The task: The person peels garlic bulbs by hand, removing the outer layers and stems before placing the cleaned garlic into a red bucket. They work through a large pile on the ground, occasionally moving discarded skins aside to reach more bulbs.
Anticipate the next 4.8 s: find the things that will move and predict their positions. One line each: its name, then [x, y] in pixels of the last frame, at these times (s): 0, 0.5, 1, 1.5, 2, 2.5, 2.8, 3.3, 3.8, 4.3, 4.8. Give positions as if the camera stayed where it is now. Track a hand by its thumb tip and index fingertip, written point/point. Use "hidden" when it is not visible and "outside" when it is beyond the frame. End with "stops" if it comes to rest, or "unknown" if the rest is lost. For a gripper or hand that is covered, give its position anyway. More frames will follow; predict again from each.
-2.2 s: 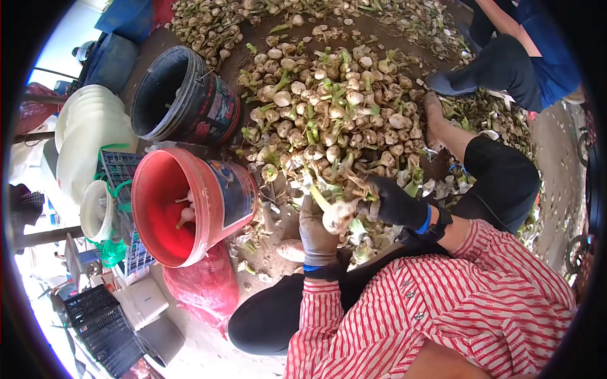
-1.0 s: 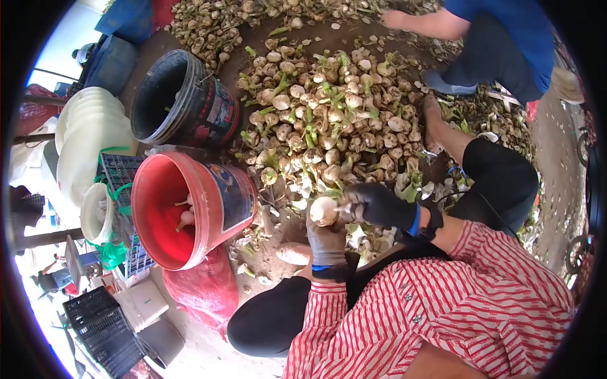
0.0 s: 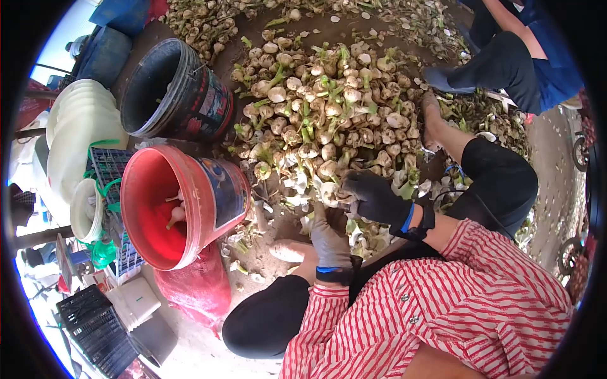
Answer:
garlic bulb with stem: [330, 193] [323, 192] [137, 206] hidden hidden hidden hidden hidden hidden hidden hidden
garlic bulb with stem: hidden hidden hidden [315, 183] [328, 198] [319, 205] [323, 202] [328, 220] [294, 206] [164, 189] hidden
left hand: [315, 204]/[325, 198] [303, 204]/[313, 197] [204, 230]/[213, 201] [320, 193]/[298, 184] [337, 206]/[312, 187] [297, 213]/[321, 195] [316, 204]/[321, 193] [314, 211]/[320, 204] [268, 212]/[285, 203] [266, 203]/[275, 189] [342, 200]/[318, 186]
right hand: [346, 200]/[339, 184] [356, 181]/[344, 163] [354, 192]/[348, 187] [326, 173]/[315, 173] [330, 190]/[341, 183] [345, 192]/[340, 185] [349, 188]/[337, 178] [354, 189]/[345, 189] [378, 179]/[366, 176] [345, 193]/[343, 187] [340, 189]/[334, 186]

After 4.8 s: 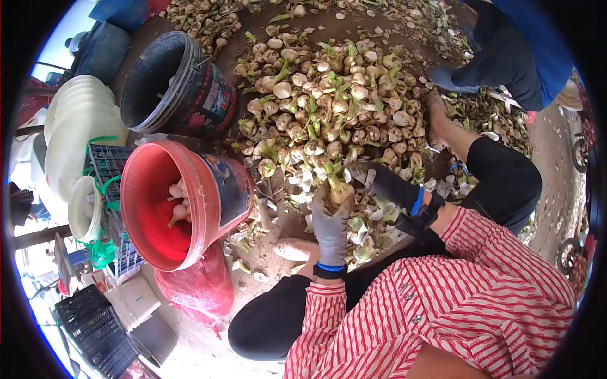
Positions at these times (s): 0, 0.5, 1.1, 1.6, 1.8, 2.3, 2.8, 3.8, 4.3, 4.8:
garlic bulb with stem: [340, 194] [355, 207] [337, 203] [341, 209] [347, 209] [318, 207] [181, 223] hidden hidden hidden
left hand: [352, 197]/[327, 184] [365, 214]/[344, 190] [320, 203]/[338, 193] [344, 214]/[334, 192] [338, 215]/[341, 196] [311, 210]/[322, 199] [206, 241]/[222, 210] [367, 204]/[346, 190] [353, 208]/[358, 197] [363, 204]/[347, 184]
right hand: [350, 187]/[344, 183] [360, 192]/[358, 186] [362, 192]/[352, 176] [364, 207]/[352, 190] [370, 199]/[357, 186] [379, 222]/[363, 214] [395, 196]/[395, 191] [355, 191]/[352, 184] [373, 189]/[360, 180] [366, 189]/[362, 188]

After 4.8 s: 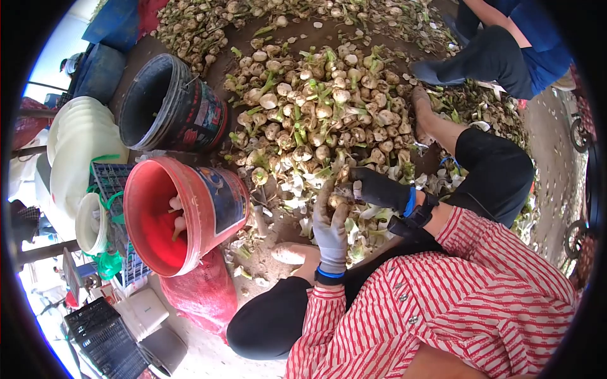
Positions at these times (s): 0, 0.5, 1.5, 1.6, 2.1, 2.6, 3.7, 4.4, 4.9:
garlic bulb with stem: [338, 199] [330, 205] [332, 205] [341, 207] [334, 217] [330, 208] [307, 207] [330, 199] [321, 203]
left hand: [342, 204]/[326, 185] [313, 201]/[336, 200] [342, 211]/[316, 184] [348, 215]/[323, 185] [308, 211]/[316, 202] [323, 207]/[327, 198] [314, 210]/[319, 203] [315, 198]/[319, 194] [302, 201]/[314, 200]
right hand: [345, 189]/[342, 188] [349, 196]/[340, 181] [363, 187]/[348, 163] [355, 192]/[341, 174] [351, 197]/[342, 194] [345, 196]/[330, 181] [345, 232]/[330, 221] [335, 191]/[326, 187] [336, 198]/[327, 185]

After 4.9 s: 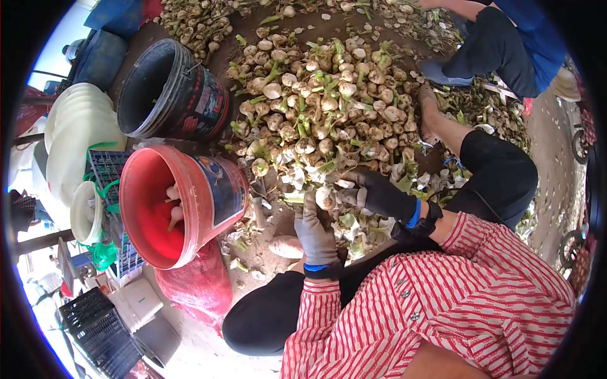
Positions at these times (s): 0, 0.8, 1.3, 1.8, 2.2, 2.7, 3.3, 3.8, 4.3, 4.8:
garlic bulb with stem: [325, 198] [323, 203] [333, 208] [313, 202] [145, 198] hidden hidden hidden hidden hidden
garlic bulb with stem: hidden hidden hidden hidden hidden [332, 180] [334, 189] [334, 194] [335, 194] [341, 202]
left hand: [306, 196]/[318, 195] [311, 197]/[317, 201] [314, 196]/[322, 194] [293, 199]/[307, 200] [258, 196]/[275, 181] [346, 187]/[320, 173] [347, 195]/[331, 179] [317, 194]/[334, 184] [334, 195]/[330, 182] [338, 210]/[337, 184]
right hand: [342, 194]/[333, 180] [346, 225]/[338, 216] [348, 205]/[330, 184] [369, 207]/[359, 204] [378, 137]/[372, 125] [343, 167]/[339, 166] [349, 179]/[349, 182] [357, 185]/[349, 181] [353, 179]/[346, 171] [357, 177]/[350, 178]

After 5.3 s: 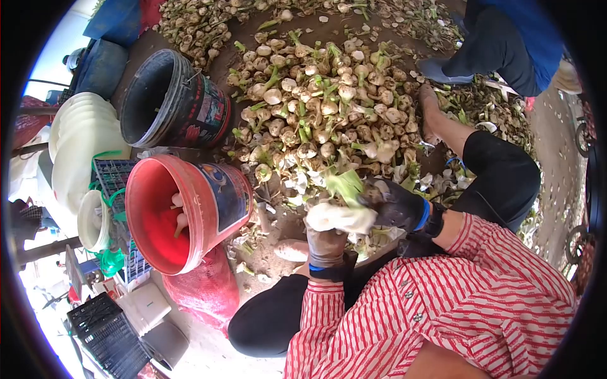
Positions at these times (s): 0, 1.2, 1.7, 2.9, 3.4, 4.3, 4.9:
garlic bulb with stem: [371, 151] [368, 149] [346, 174] [333, 197] [334, 192] [301, 207] [151, 229]
left hand: [318, 210]/[328, 200] [348, 192]/[346, 187] [350, 188]/[331, 177] [313, 198]/[326, 182] [313, 192]/[323, 183] [315, 203]/[312, 193] [272, 194]/[288, 179]
right hand: [370, 195]/[359, 191] [369, 142]/[369, 139] [354, 162]/[357, 159] [347, 183]/[340, 173] [348, 179]/[340, 167] [389, 183]/[357, 163] [384, 162]/[377, 155]

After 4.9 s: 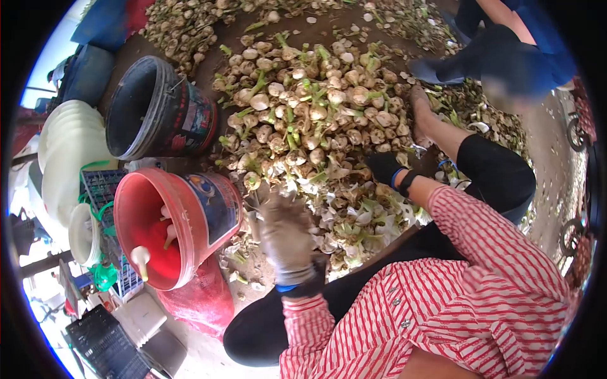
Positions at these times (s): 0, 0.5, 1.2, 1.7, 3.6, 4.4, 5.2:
garlic bulb with stem: hidden [327, 187] [332, 207] [326, 199] [297, 231] [150, 249] hidden
left hand: [262, 210]/[277, 194] [333, 200]/[320, 182] [336, 219]/[326, 194] [307, 207]/[324, 190] [317, 226]/[311, 220] [193, 248]/[197, 231] [335, 207]/[307, 192]
right hand: [375, 167]/[368, 160] [345, 187]/[331, 174] [346, 192]/[344, 183] [339, 194]/[338, 174] [348, 280]/[332, 272] [361, 193]/[361, 183] [327, 192]/[327, 190]

